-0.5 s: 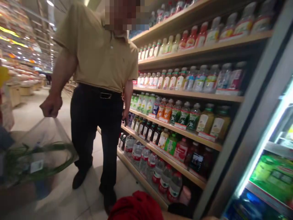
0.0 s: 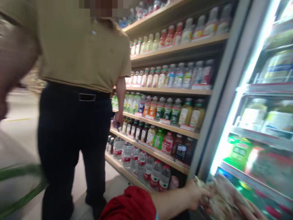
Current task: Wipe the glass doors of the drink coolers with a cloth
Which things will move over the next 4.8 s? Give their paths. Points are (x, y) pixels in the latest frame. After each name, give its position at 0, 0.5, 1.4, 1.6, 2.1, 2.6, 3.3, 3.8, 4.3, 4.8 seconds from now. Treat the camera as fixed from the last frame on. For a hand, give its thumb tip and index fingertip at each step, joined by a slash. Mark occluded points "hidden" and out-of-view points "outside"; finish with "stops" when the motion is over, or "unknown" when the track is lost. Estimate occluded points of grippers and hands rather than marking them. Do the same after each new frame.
pale patterned cloth: (215, 197) (243, 202) outside (255, 144) outside (276, 137) (230, 152) outside outside outside
left hand: (222, 201)/(210, 187) (251, 196)/(256, 202) unknown

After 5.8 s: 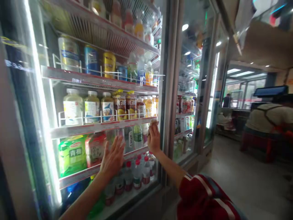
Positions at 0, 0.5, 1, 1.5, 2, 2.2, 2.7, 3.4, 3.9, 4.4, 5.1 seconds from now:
pale patterned cloth: (153, 126) (130, 123) (135, 113) (136, 111) (107, 112) (65, 109) (88, 116) (120, 114) (140, 113) (151, 112) (128, 116)
left hand: (122, 154)/(127, 143) (111, 145)/(115, 134) (134, 132)/(139, 123) (139, 120)/(140, 114) (111, 124)/(114, 112) (81, 120)/(78, 105) (93, 128)/(88, 112) (81, 137)/(72, 120) (105, 133)/(105, 120) (108, 132)/(107, 118) (99, 136)/(98, 122)
right hand: (151, 135)/(149, 127) (135, 129)/(132, 120) (137, 124)/(135, 114) (145, 130)/(147, 120) (128, 131)/(125, 120) (124, 132)/(123, 120) (97, 132)/(88, 119) (122, 119)/(118, 110) (139, 120)/(139, 111) (149, 118)/(150, 109) (124, 124)/(123, 113)

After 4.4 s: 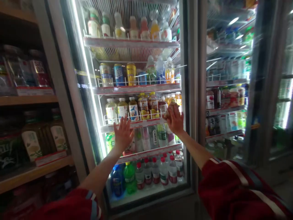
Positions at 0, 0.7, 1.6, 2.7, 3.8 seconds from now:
pale patterned cloth: (171, 111) (148, 116) (115, 136) (146, 141) (170, 141)
left hand: (133, 130)/(131, 119) (127, 133)/(125, 122) (104, 150)/(102, 138) (135, 158)/(134, 145) (154, 162)/(155, 149)
right hand: (169, 117)/(170, 108) (145, 123)/(143, 114) (117, 143)/(109, 136) (145, 149)/(140, 142) (168, 147)/(166, 139)

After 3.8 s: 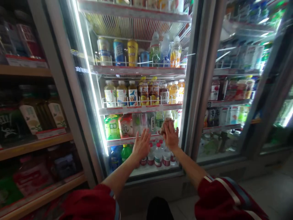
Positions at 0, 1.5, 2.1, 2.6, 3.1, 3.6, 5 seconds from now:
pale patterned cloth: (167, 127) (133, 130) (96, 151) (103, 152) (122, 141) (133, 142) (155, 143)
left hand: (150, 144)/(151, 133) (122, 149)/(120, 138) (91, 173)/(92, 159) (100, 173)/(100, 158) (111, 165)/(112, 151) (120, 163)/(121, 149) (142, 156)/(143, 143)
right hand: (164, 133)/(163, 125) (134, 140)/(130, 134) (100, 156)/(92, 153) (108, 157)/(98, 153) (123, 149)/(116, 143) (134, 150)/(128, 143) (155, 149)/(152, 142)

